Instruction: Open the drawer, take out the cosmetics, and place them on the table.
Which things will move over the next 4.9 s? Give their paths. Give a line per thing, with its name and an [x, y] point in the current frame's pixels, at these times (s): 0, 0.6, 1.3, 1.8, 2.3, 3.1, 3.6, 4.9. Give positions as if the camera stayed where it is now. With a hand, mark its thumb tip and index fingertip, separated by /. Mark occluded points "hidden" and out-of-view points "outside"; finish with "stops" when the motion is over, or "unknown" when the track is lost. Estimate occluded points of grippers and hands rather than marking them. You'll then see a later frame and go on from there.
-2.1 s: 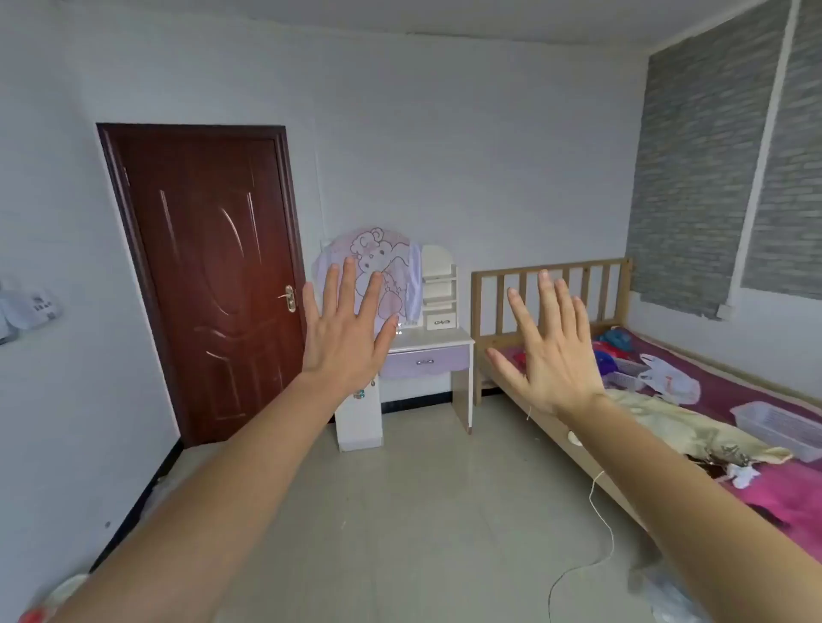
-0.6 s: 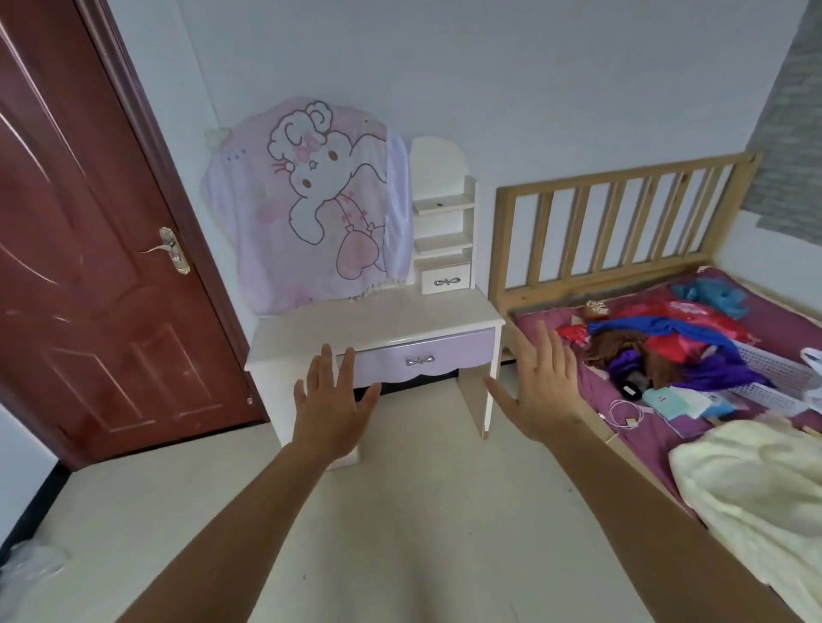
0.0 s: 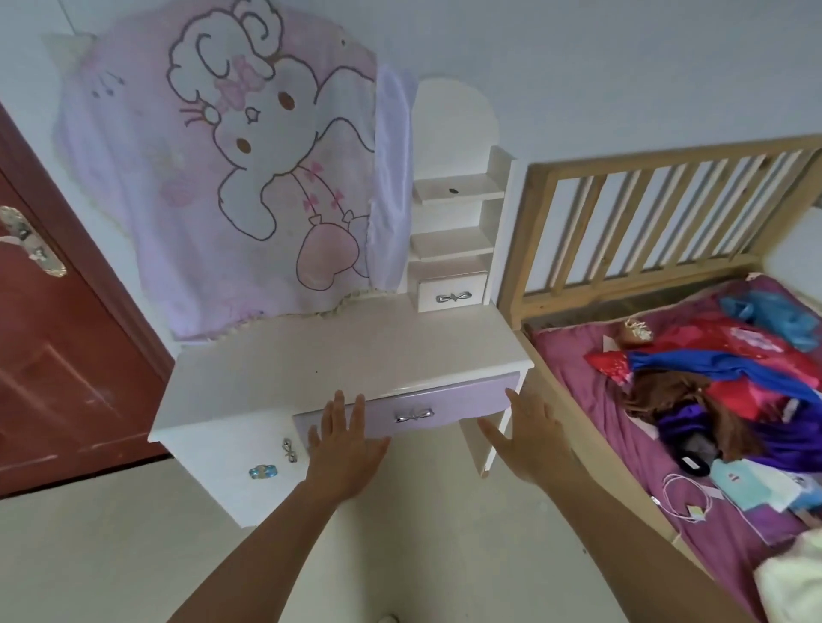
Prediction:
wide wooden drawer with purple front: [411, 411] [411, 411] [418, 411] [427, 430] [431, 444] stops
gold cosmetic pen: hidden hidden hidden [371, 431] [371, 431] [371, 431] [371, 431] [359, 453]
red lip pencil: hidden hidden hidden hidden [407, 411] [407, 411] [407, 411] [427, 423]
brown lip gloss with silver cap: hidden hidden hidden [400, 440] [400, 440] [400, 440] [400, 440] [388, 456]
small concealer with black cap: hidden hidden hidden hidden [391, 410] [391, 410] [391, 410] [383, 435]
left hand: [391, 430]/[358, 391] [390, 415]/[369, 384] [396, 420]/[373, 383] [394, 448]/[380, 446] [402, 483]/[388, 479] [400, 490]/[388, 485] [394, 487]/[383, 487] [343, 470]/[343, 456]
right hand: [482, 415]/[510, 384] [424, 401]/[436, 413] [433, 392]/[421, 411] [436, 421]/[435, 445] [451, 458]/[447, 473] [442, 466]/[445, 472] [459, 448]/[490, 468] [401, 447]/[396, 440]

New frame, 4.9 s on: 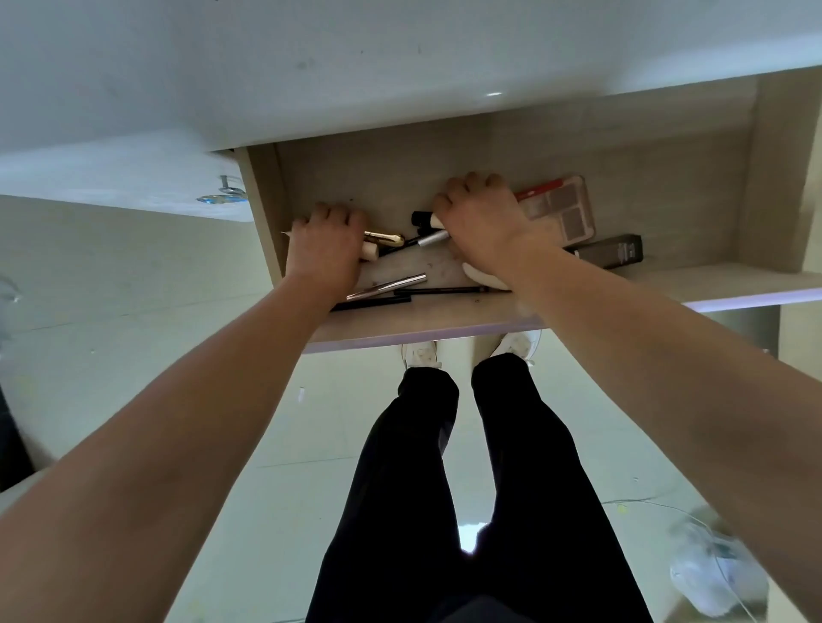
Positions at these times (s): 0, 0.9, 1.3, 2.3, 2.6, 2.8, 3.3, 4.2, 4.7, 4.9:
flat beige cosmetic tube: [360, 251] [236, 151] [170, 26] outside stops
gold cosmetic pen: [375, 236] outside outside outside stops
black sharpened makeup pencil: [401, 245] [491, 97] outside outside stops
red lip pencil: [537, 190] [662, 163] outside outside stops
brown lip gloss with silver cap: [434, 238] outside outside outside stops
small concealer with black cap: [425, 220] outside outside outside stops
white oval cosmetic bottle: [483, 274] [483, 274] [483, 274] [483, 274] [483, 274] [484, 264] [482, 269] outside outside outside
slim silver makeup pen: [387, 286] [387, 286] [387, 286] [387, 286] [387, 286] [396, 281] [400, 293] outside outside outside
black eyeliner pen: [371, 303] [371, 303] [371, 303] [371, 303] [371, 303] [381, 300] [393, 305] outside outside outside
left hand: [348, 254]/[347, 222] [247, 70]/[215, 119] outside [231, 80]/[220, 62] [370, 281]/[370, 255] [359, 304]/[362, 279] [387, 300]/[371, 306] outside/[84, 1] outside [269, 47]/[235, 12]
right hand: [463, 221]/[455, 199] [551, 23]/outside outside outside [464, 179]/[473, 118] [473, 236]/[476, 195] [476, 284]/[487, 232] outside outside outside

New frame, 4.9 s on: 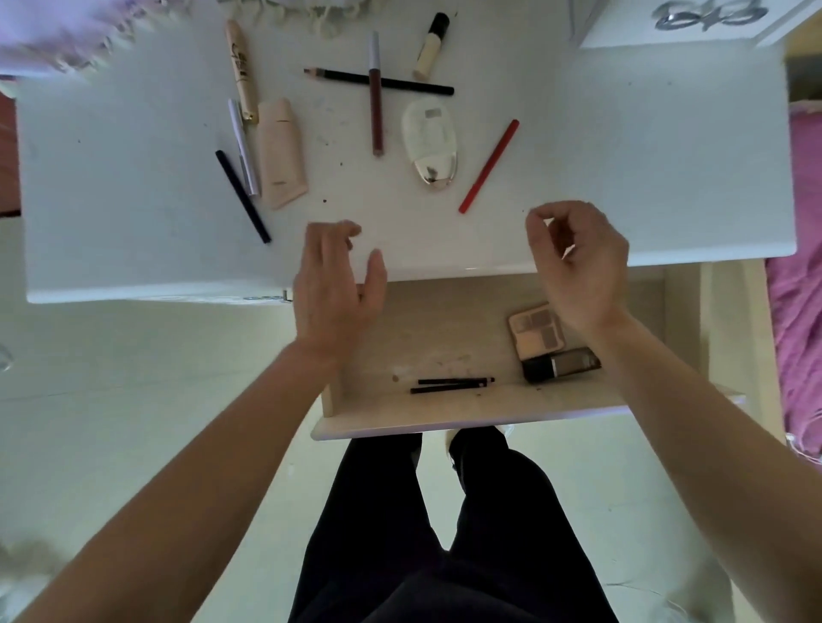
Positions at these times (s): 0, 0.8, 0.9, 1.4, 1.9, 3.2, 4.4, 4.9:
pair of thin black makeup brushes: [452, 384] [466, 381] [466, 382] [467, 386] [463, 375] [231, 189] [215, 175] [215, 175]
square pink eyeshadow palette: [536, 331] [542, 332] [544, 336] [551, 326] [533, 356] [443, 193] [305, 105] [305, 105]
dark foundation bottle with black cap: [561, 365] [561, 365] [561, 365] [561, 365] [560, 381] [434, 241] [335, 163] [335, 163]
left hand: [374, 249]/[354, 229] [467, 387]/[442, 378] [464, 385]/[442, 377] [452, 384]/[437, 386] [449, 368]/[436, 379] [229, 207]/[237, 204] [281, 260]/[244, 245] [444, 428]/[433, 404]
right hand: [538, 215]/[536, 213] [556, 382]/[546, 310] [556, 381]/[554, 318] [545, 364]/[561, 322] [532, 361]/[537, 345] [445, 203]/[453, 207] [432, 265]/[433, 253] [567, 424]/[550, 399]

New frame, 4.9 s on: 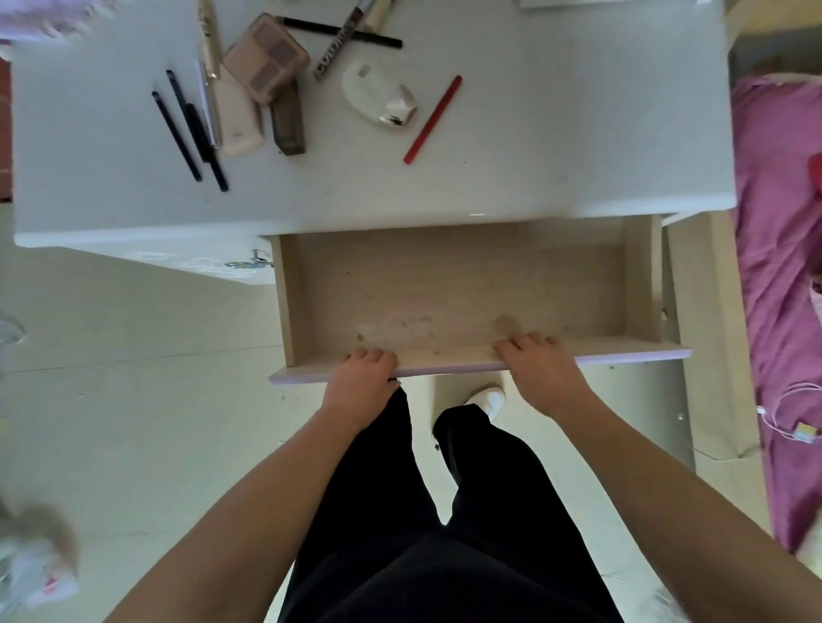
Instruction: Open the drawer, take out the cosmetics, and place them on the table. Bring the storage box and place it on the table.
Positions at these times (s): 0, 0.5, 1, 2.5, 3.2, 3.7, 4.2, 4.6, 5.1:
wide wooden drawer with purple front: [473, 303] [465, 295] [466, 296] [465, 234] [454, 240] [454, 240] [454, 240] hidden hidden
left hand: [399, 378]/[391, 358] [368, 360]/[364, 349] [355, 366]/[378, 342] [377, 244]/[359, 179] [380, 228]/[358, 181] outside unknown
right hand: [519, 379]/[505, 356] [523, 357]/[527, 346] [523, 345]/[527, 337] [526, 236]/[546, 169] [503, 227]/[535, 177] outside unknown

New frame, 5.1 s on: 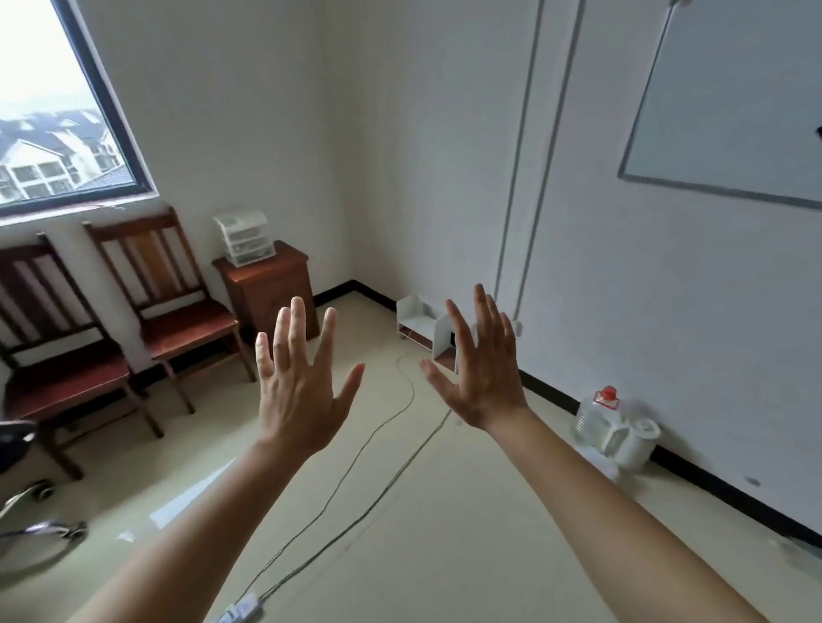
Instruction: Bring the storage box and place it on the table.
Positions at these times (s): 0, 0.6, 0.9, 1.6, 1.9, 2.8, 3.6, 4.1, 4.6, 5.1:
white plastic storage box: [245, 238] [245, 238] [245, 238] [245, 238] [245, 238] [244, 232] [263, 222] [332, 201] [374, 233] [360, 355]
small clear plastic drawer: hidden [249, 235] [249, 235] [249, 235] [249, 235] hidden hidden hidden [356, 256] [350, 369]
left hand: [357, 365]/[326, 314] [335, 239]/[313, 218] [306, 225]/[288, 210] [267, 208]/[251, 203] [253, 199]/[238, 200] [232, 233]/[235, 232] [246, 224]/[250, 219] [311, 205]/[314, 203] [371, 229]/[376, 232] [394, 329]/[385, 330]
right hand: [424, 359]/[451, 301] [375, 232]/[384, 201] [340, 221]/[344, 197] [307, 198]/[313, 184] [290, 189]/[299, 183] [261, 208]/[253, 220] [284, 207]/[275, 213] [336, 190]/[343, 201] [345, 227]/[357, 231] [276, 350]/[310, 364]

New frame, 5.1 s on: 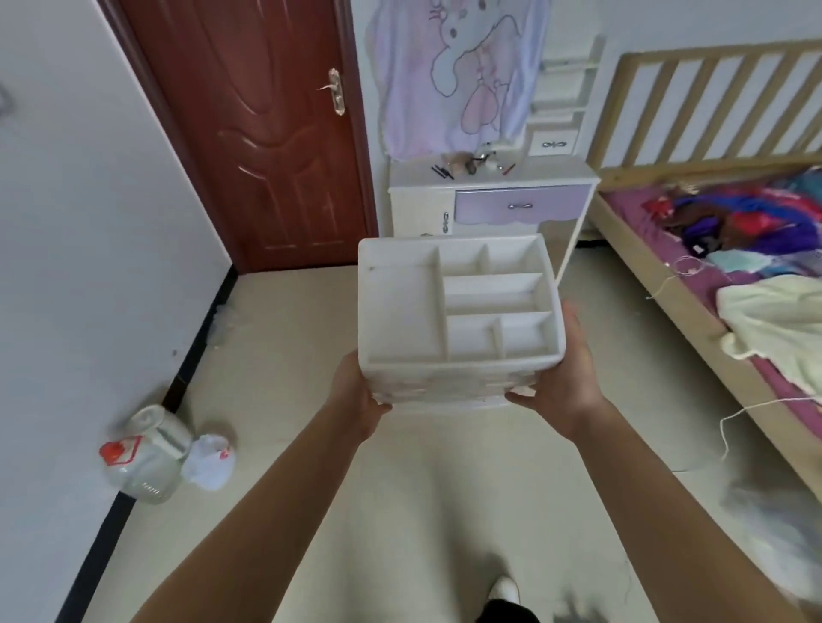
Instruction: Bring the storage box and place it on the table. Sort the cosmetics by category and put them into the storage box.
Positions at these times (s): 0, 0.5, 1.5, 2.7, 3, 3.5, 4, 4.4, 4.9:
white plastic storage box: [457, 315] [557, 172] [569, 112] stops
small clear plastic drawer: [452, 382] [551, 213] [560, 135] [566, 138] [567, 139] [569, 131] [571, 128] [571, 140] [571, 135]
left hand: [377, 360]/[395, 349] [505, 197]/[518, 188] [534, 115]/[541, 125] [541, 141]/[545, 137] [536, 133]/[539, 137] [550, 130]/[543, 133] [549, 118]/[546, 132] [546, 143]/[544, 143] [564, 133]/[556, 132]
right hand: [558, 301]/[521, 303] [631, 147]/[597, 166] [608, 98]/[590, 114] [597, 120]/[590, 124] [608, 121]/[594, 136] [587, 124]/[593, 127] [595, 118]/[600, 133] [596, 140]/[602, 141] [579, 134]/[582, 132]

